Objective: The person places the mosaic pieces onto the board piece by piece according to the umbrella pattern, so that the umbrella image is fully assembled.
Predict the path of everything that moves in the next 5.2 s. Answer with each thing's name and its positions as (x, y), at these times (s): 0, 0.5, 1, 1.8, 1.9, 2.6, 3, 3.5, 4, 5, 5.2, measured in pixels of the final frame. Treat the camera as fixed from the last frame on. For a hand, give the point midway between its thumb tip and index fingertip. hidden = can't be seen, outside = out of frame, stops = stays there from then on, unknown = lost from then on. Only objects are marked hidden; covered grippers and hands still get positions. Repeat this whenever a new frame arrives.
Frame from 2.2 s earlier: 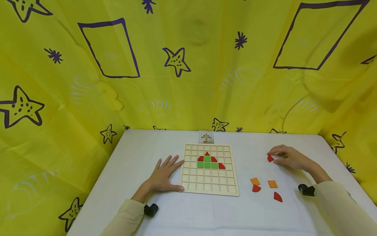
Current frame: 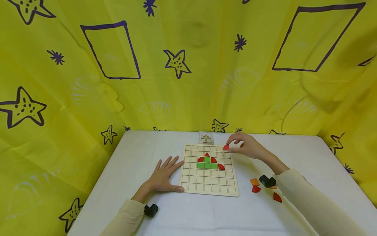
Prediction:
red quarter-circle mosaic piece: (226, 147) (206, 152) (195, 159) (193, 164) stops
right hand: (232, 149) (211, 153) (200, 160) (198, 166) (198, 166) (198, 167) (197, 164) (207, 158) (231, 161) (259, 177) (260, 180)

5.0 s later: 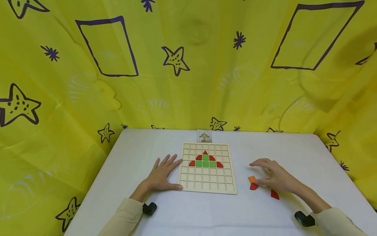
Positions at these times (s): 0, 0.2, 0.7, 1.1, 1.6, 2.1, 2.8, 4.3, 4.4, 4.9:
orange square mosaic piece: (252, 180) (252, 180) (252, 179) (252, 179) (252, 178) (252, 170) (243, 160) (206, 167) stops
right hand: (257, 175) (258, 178) (258, 181) (259, 181) (259, 180) (259, 172) (249, 162) (211, 168) stops

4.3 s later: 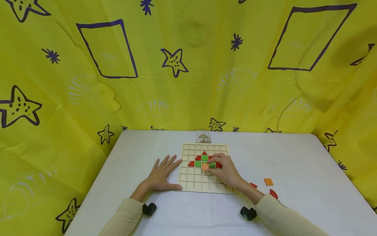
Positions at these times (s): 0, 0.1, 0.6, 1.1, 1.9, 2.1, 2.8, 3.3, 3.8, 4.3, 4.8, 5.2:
right hand: (211, 168) (211, 169) (211, 171) (210, 172) (210, 171) (211, 168) (238, 166) (262, 171) (273, 177) (274, 183) stops

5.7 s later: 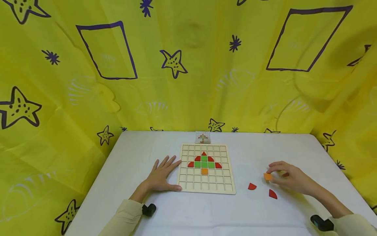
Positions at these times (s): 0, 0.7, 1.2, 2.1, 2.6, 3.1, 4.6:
orange square mosaic piece: (267, 177) (257, 161) (239, 162) (211, 166) (206, 172) (205, 177) (205, 178)
right hand: (273, 178) (262, 163) (243, 164) (215, 168) (210, 174) stops

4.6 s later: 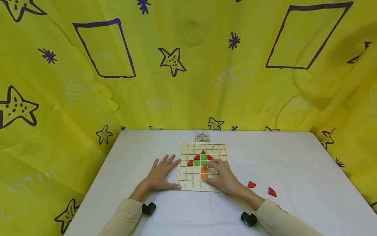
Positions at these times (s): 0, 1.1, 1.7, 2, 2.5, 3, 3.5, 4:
right hand: (208, 175) (235, 176) (255, 178) (255, 182) (256, 186) (256, 187) (255, 187) (251, 182)

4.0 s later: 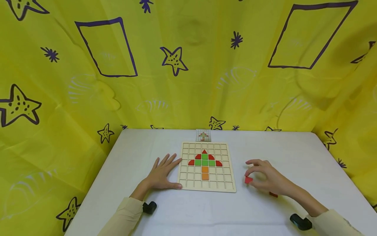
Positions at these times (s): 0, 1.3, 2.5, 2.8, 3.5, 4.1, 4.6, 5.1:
red quarter-circle mosaic piece: (249, 180) (221, 173) (205, 183) stops
right hand: (252, 182) (224, 174) (208, 184) (208, 184) (208, 184) (209, 179) (226, 175) (250, 176)

